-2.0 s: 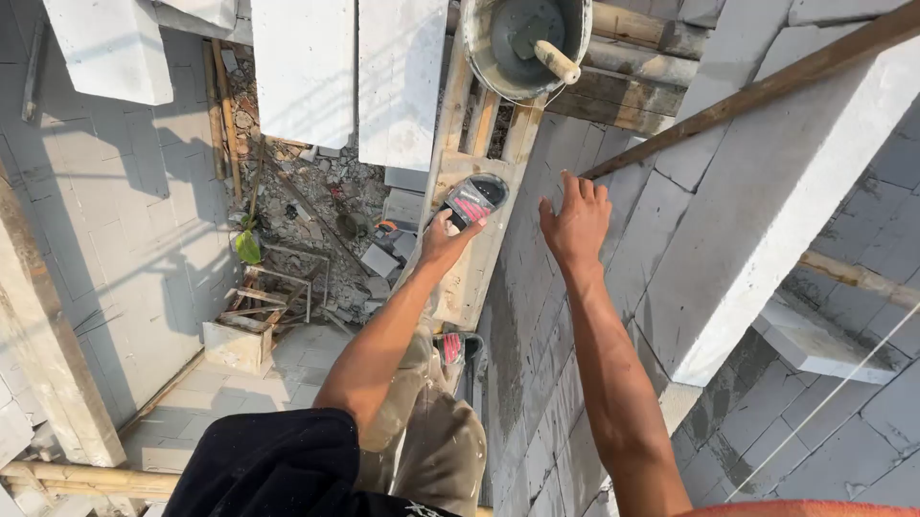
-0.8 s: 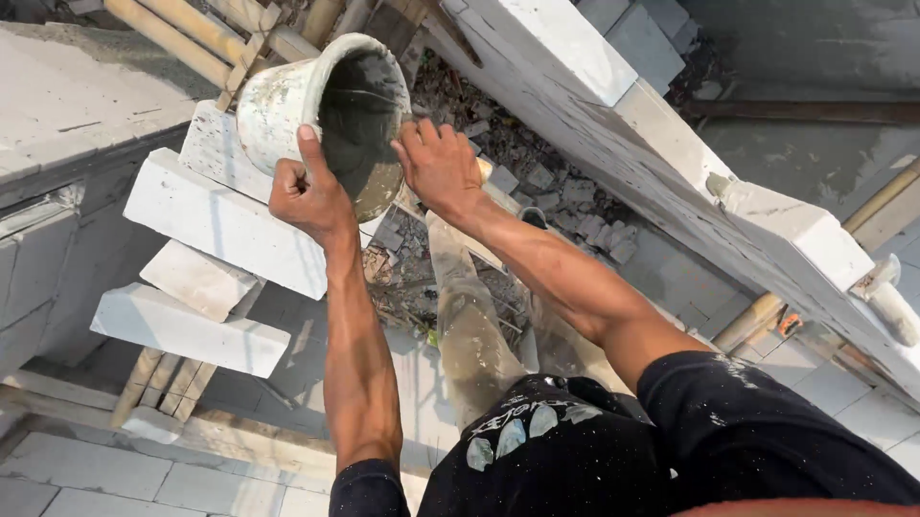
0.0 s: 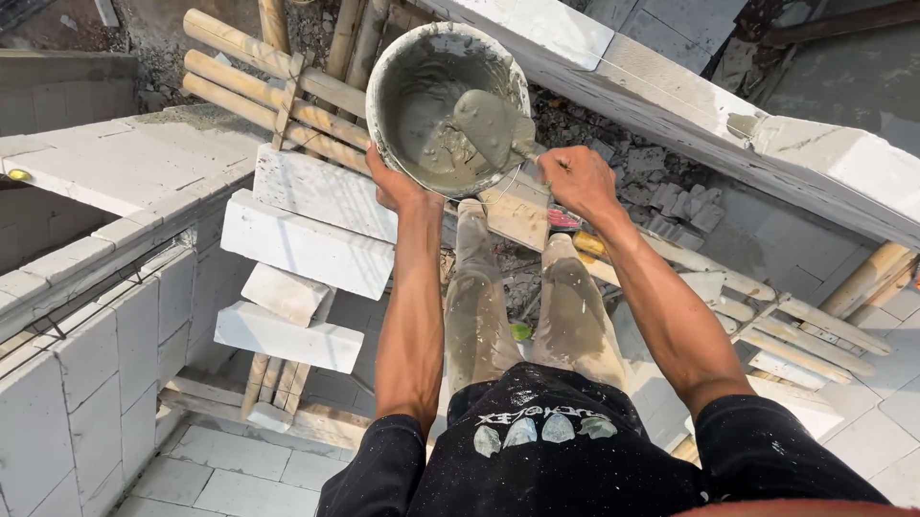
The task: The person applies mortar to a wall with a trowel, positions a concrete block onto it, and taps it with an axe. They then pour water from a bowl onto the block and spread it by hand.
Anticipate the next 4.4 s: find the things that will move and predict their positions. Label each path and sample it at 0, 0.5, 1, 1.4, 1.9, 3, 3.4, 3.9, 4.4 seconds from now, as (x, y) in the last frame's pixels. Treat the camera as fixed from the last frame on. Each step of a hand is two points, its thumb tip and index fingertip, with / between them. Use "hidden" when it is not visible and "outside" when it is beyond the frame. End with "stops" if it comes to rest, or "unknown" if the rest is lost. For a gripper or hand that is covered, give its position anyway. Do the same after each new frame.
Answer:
white mortar bucket: (448, 108) (414, 140) (426, 130) (478, 69) (525, 78) (582, 62) (589, 61) (536, 93) (606, 58)
trowel with wooden handle: (515, 141) outside (643, 2) (572, 40) (563, 109) (613, 137) (675, 67) (717, 60) (584, 138)
left hand: (367, 143)/(390, 131) (347, 159)/(367, 157) (358, 150)/(376, 148) (430, 69)/(433, 119) (446, 93)/(466, 98) (547, 71)/(525, 120) (512, 54)/(514, 99) (475, 79)/(473, 124) (542, 58)/(519, 107)
right hand: (544, 155)/(545, 170) (600, 11)/(615, 4) (629, 16)/(638, 15) (569, 70)/(585, 63) (583, 129)/(580, 151) (586, 116)/(599, 117) (670, 110)/(663, 115) (686, 98)/(695, 100) (589, 163)/(588, 173)

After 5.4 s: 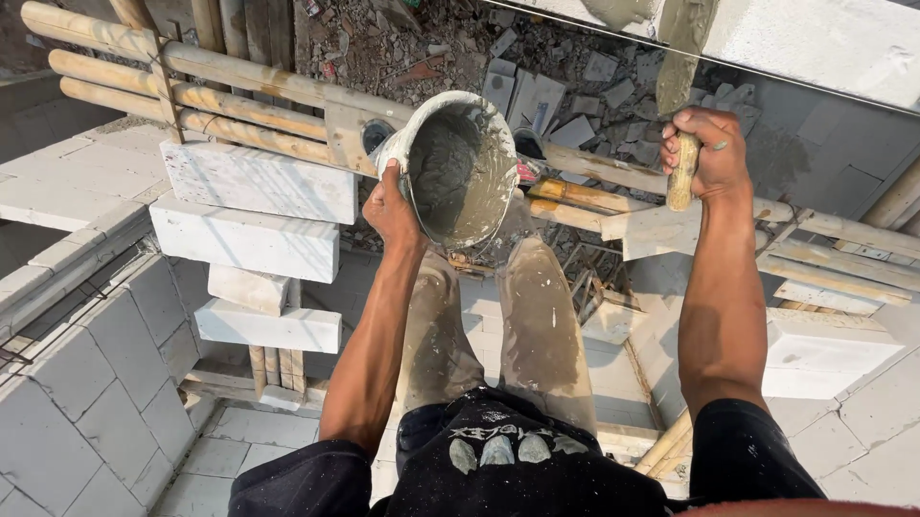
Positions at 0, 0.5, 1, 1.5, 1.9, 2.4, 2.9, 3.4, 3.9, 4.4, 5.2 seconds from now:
white mortar bucket: (453, 169) (407, 214) (304, 156) (209, 108) (250, 119) (314, 107) (409, 90) (430, 94) (340, 146) (353, 160) (339, 115)
trowel with wooden handle: (678, 93) (549, 66) (485, 112) (618, 24) (669, 47) (684, 25) (542, 116) (557, 110) (646, 116) (740, 178) (316, 70)
left hand: (389, 159)/(410, 169) (329, 219)/(350, 214) (207, 134)/(236, 139) (77, 78)/(114, 87) (132, 78)/(164, 87) (230, 62)/(229, 113) (394, 70)/(371, 129) (363, 79)/(367, 123) (292, 128)/(298, 166) (344, 176)/(329, 198) (351, 162)/(351, 162)
right hand: (682, 120)/(673, 134) (535, 76)/(523, 98) (444, 121)/(455, 126) outside/(575, 29) (656, 18)/(639, 55) outside/(666, 16) (511, 125)/(527, 126) (542, 125)/(545, 129) (622, 107)/(617, 122) (687, 192)/(691, 212) (553, 254)/(555, 188)

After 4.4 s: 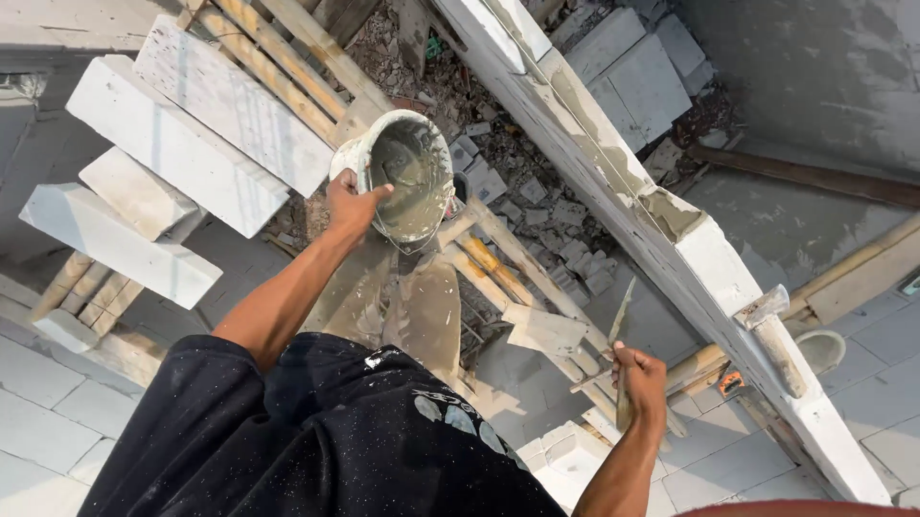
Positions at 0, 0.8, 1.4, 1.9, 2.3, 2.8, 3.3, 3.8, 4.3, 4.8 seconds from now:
white mortar bucket: (398, 175) (387, 110) (355, 53) stops
trowel with wooden handle: (621, 337) (366, 52) (366, 52) (366, 52) (366, 52) (366, 52) (366, 52) (366, 52) (366, 52) hidden
white concrete block: (175, 144) (175, 144) (175, 144) (304, 218) (309, 208) (309, 181) (259, 225) (353, 190) (754, 76) (743, 60)
left hand: (388, 185)/(364, 194) (363, 155)/(361, 154) (330, 238)/(353, 245) (290, 237)/(310, 229) (313, 240)/(327, 221) (350, 197)/(351, 173) (263, 259)/(285, 230) (438, 276)/(437, 266) (408, 366)/(409, 366) (406, 414)/(407, 414)
right hand: (615, 343)/(609, 356) (501, 332)/(524, 284) (477, 264)/(479, 216) unknown

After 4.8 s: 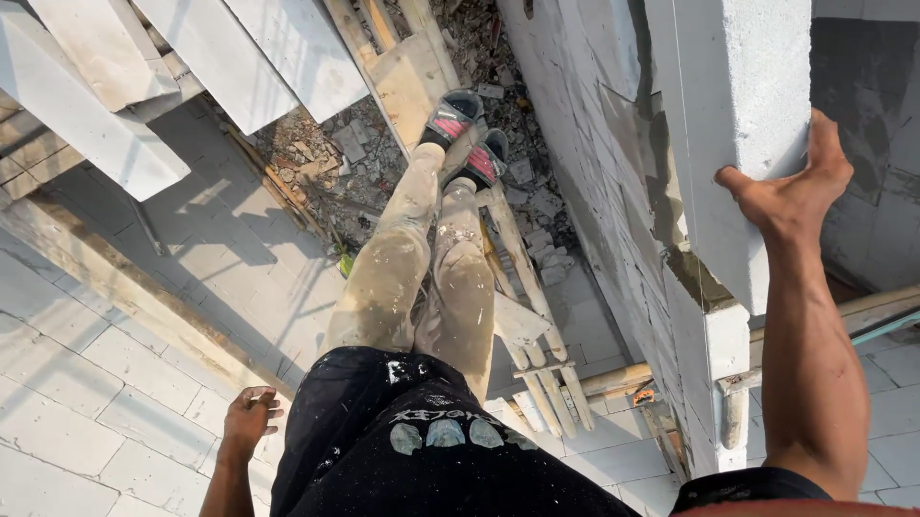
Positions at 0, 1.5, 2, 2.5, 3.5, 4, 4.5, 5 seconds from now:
white concrete block: (733, 129) (712, 175) (708, 188) (711, 155) (782, 202) (777, 213) (760, 198) (749, 75)
small axe with wooden handle: (735, 406) (735, 406) (735, 406) (735, 406) (735, 406) (775, 389) (737, 304) outside
left hand: (271, 392)/(273, 391) (317, 361)/(320, 358) (322, 359)/(324, 354) (325, 358)/(326, 356) (753, 148)/(717, 110) (742, 133)/(705, 110) (735, 138)/(698, 116) (765, 160)/(692, 108)
right hand: (727, 170)/(783, 124) (698, 182)/(741, 134) (696, 186)/(737, 138) (694, 196)/(744, 146) (792, 400)/(833, 382) (795, 389)/(824, 393) (766, 301)/(796, 301) (917, 91)/outside

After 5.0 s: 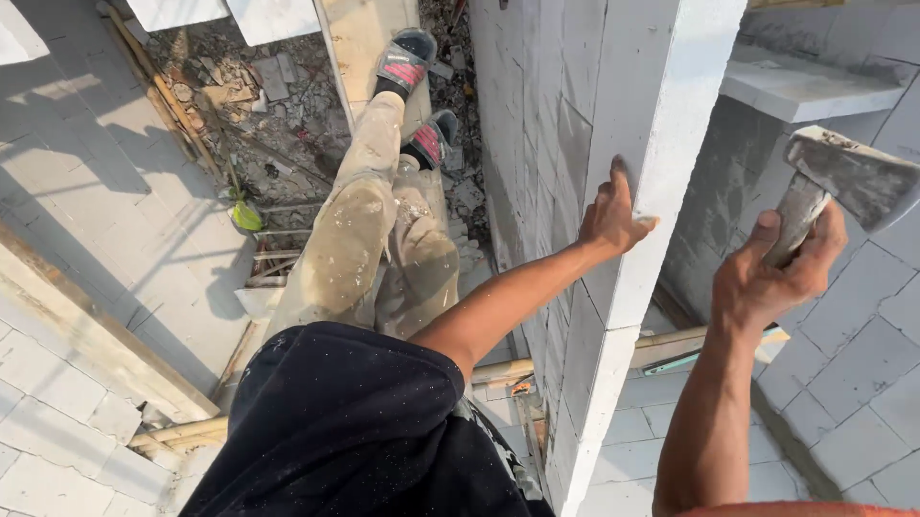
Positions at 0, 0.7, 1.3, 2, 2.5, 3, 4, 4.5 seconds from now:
white concrete block: (661, 144) (692, 12) outside outside outside outside stops
small axe with wooden handle: (819, 194) outside outside outside outside outside outside (279, 68)
orange water bucket: hidden hidden (310, 39) (310, 39) (310, 39) (310, 39) (276, 26) (223, 46)
left hand: (656, 221)/(611, 155) (715, 189)/(667, 124) (709, 169)/(657, 108) (717, 157)/(661, 96) (725, 151)/(666, 90) (340, 33)/(339, 47) (239, 58)/(272, 39) (321, 183)/(336, 181)
right hand: (768, 213)/(810, 202) outside outside outside outside unknown

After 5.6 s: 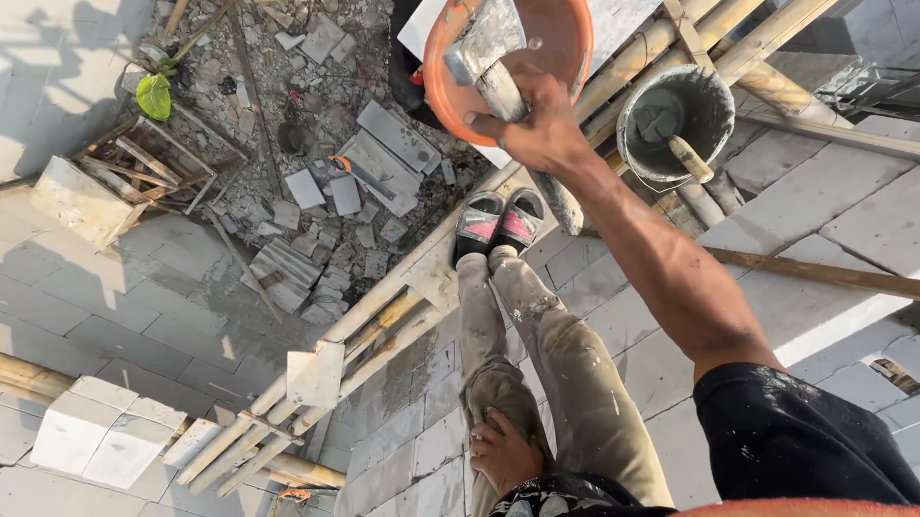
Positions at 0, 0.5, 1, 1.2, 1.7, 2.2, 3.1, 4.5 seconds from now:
white concrete block: (740, 362) (740, 362) (740, 362) (740, 362) (740, 362) (647, 449) (666, 439) (682, 396)
small axe with wooden handle: (503, 89) (551, 144) (591, 190) (605, 206) outside outside outside (668, 412)
orange water bucket: (510, 60) (562, 21) outside outside stops
left hand: (535, 442)/(486, 413) (514, 444)/(468, 411) (512, 422)/(466, 392) (510, 436)/(465, 395) (641, 454)/(653, 427) (748, 515)/(823, 516) (745, 515)/(748, 503) (727, 472)/(732, 466)

